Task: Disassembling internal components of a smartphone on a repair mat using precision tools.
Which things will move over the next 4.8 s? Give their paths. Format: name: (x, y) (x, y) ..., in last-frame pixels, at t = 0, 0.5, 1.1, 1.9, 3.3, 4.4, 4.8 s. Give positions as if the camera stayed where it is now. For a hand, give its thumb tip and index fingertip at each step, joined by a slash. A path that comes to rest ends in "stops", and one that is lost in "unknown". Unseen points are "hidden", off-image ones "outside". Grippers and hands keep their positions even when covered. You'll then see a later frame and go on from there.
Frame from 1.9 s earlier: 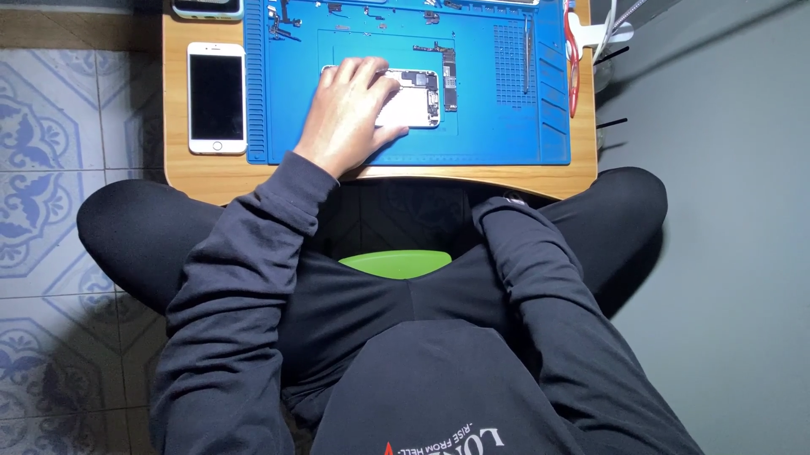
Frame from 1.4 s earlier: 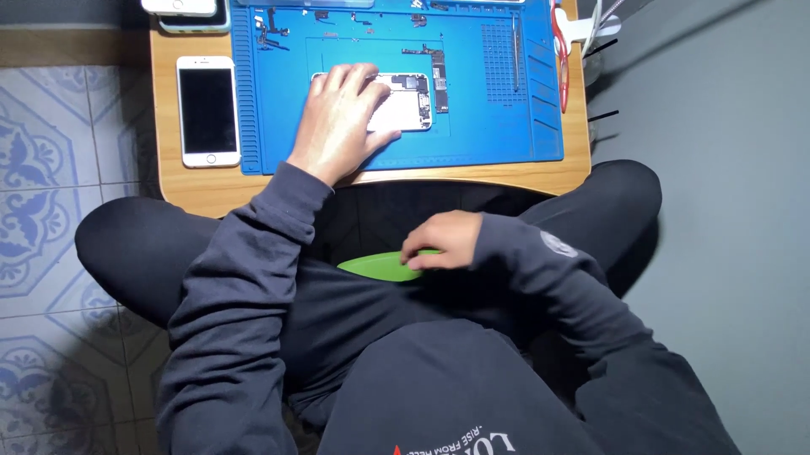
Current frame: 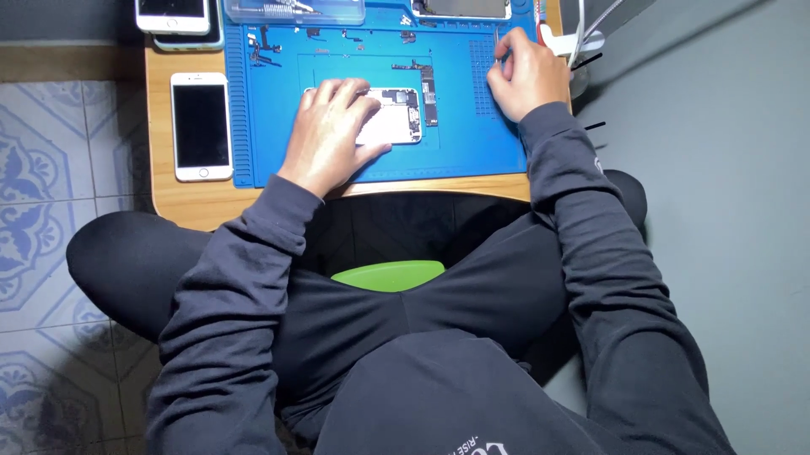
curved metal tweezers: (499, 61) (513, 59) (482, 54) (498, 41) (492, 48) (461, 77) (453, 97)
left hand: (387, 146)/(373, 108) (386, 146)/(373, 108) (386, 146)/(373, 108) (387, 145)/(374, 108) (388, 146)/(373, 108) (389, 108)/(387, 108) (389, 98)/(391, 95)
right hand: (501, 66)/(502, 57) (523, 50)/(502, 43) (467, 62)/(469, 60) (481, 42)/(478, 47) (463, 53)/(460, 57) (439, 84)/(433, 88) (419, 101)/(423, 100)

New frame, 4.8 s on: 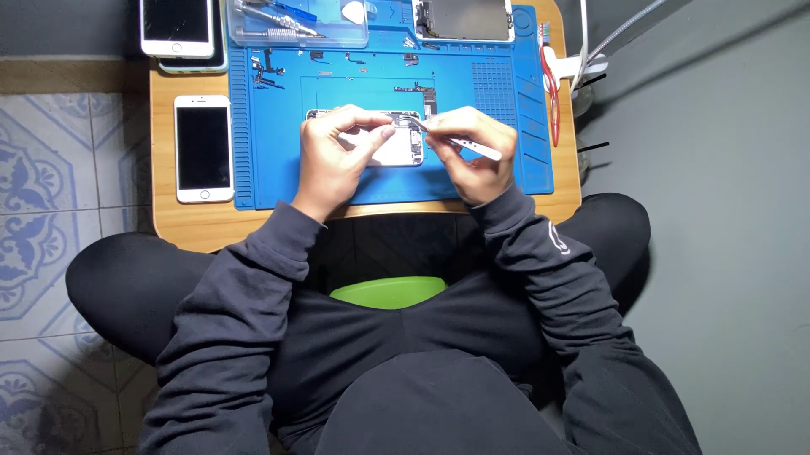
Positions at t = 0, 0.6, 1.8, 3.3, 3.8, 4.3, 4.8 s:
curved metal tweezers: (456, 139) (451, 144) (424, 112) (423, 113) (478, 91) (521, 80) (510, 85)
left hand: (392, 127)/(394, 124) (395, 129)/(397, 127) (382, 123)/(376, 121) stops
right hand: (422, 132)/(426, 131) (422, 137)/(421, 139) (403, 109)/(405, 111) (402, 111)/(404, 112) (463, 79)/(462, 67) (527, 76)/(525, 66) (509, 85)/(512, 67)

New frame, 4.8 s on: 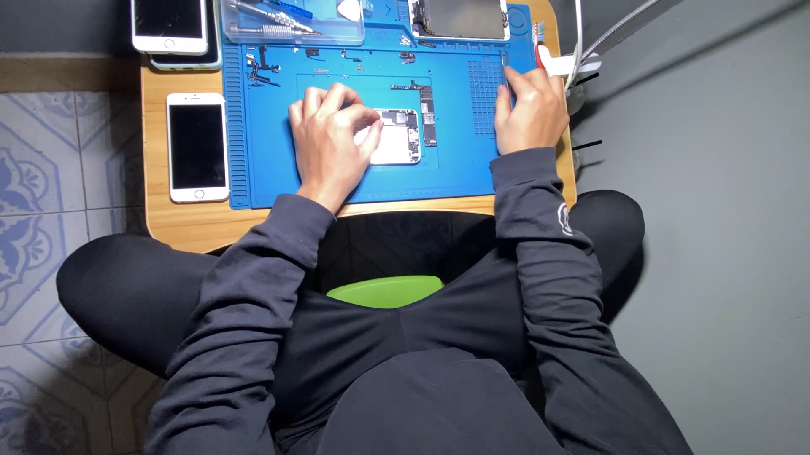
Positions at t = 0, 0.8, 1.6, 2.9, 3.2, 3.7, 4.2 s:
blue precision screwdriver: (289, 9) (289, 9) outside (398, 77) (394, 81) (393, 82) (388, 86)
right hand: (505, 84)/(508, 66) (357, 20)/(356, 22) (309, 8)/(320, 12) (391, 84)/(406, 51) (385, 93)/(401, 61) (384, 95)/(399, 63) (383, 95)/(390, 66)

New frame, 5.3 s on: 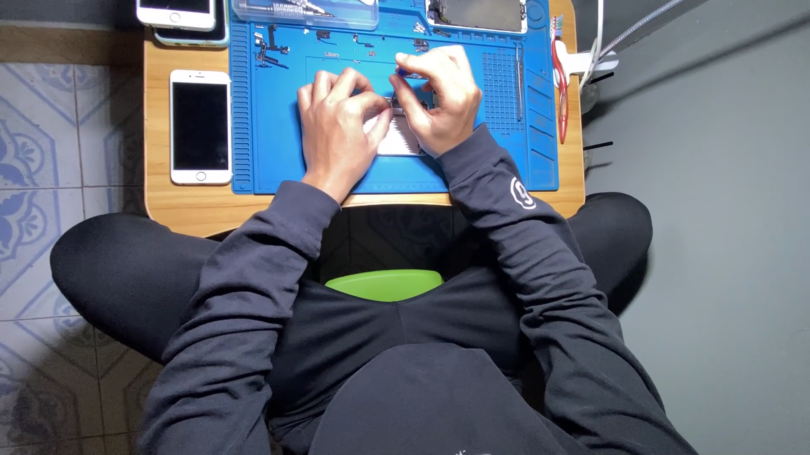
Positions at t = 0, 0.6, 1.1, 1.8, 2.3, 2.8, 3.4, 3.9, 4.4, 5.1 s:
right hand: (394, 75)/(400, 60) (397, 73)/(400, 66) (392, 77)/(397, 76) (391, 77)/(403, 69) (396, 78)/(390, 62) (395, 77)/(395, 63) (392, 79)/(392, 68) (394, 77)/(399, 71) (394, 77)/(405, 77) (395, 76)/(399, 65)

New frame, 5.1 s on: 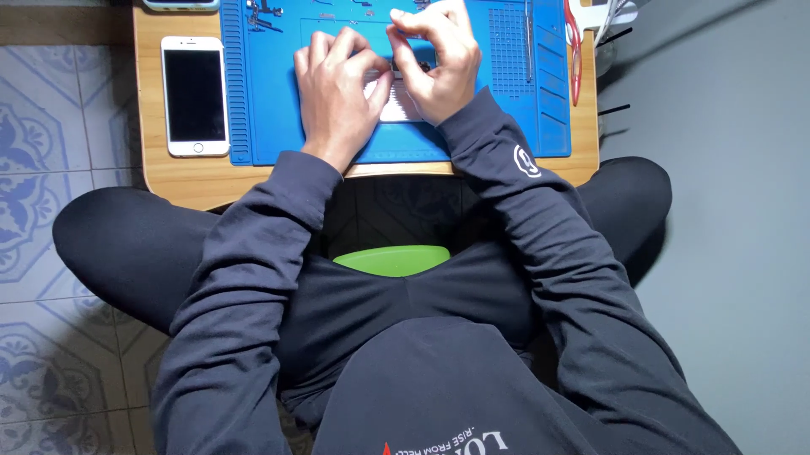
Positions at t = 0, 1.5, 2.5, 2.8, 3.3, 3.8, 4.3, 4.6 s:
blue precision screwdriver: (394, 32) (400, 29) outside outside outside outside outside outside
left hand: (390, 65)/(383, 69) (389, 69)/(384, 74) (385, 74)/(377, 81) (385, 72)/(376, 79) (394, 77)/(384, 68) (382, 80)/(378, 76) (397, 71)/(391, 69) (399, 69)/(391, 69)
right hand: (392, 29)/(395, 17) (392, 28)/(398, 13) outside outside outside outside outside (510, 23)/(521, 29)

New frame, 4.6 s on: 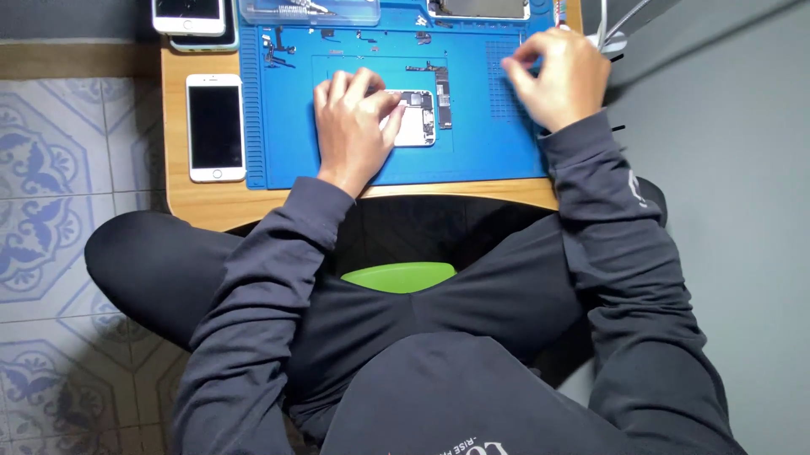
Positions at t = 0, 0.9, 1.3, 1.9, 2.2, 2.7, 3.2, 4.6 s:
curved metal tweezers: (523, 68) (526, 56) (518, 38) (459, 13) (452, 18) stops
left hand: (403, 102)/(396, 102) (413, 96)/(409, 91) (415, 101)/(409, 86) (418, 102)/(410, 85) (413, 131)/(410, 96) stops
right hand: (506, 58)/(517, 64) (527, 66)/(539, 72) (520, 48)/(527, 38) (459, 13)/(461, 10) (453, 15)/(453, 12) stops

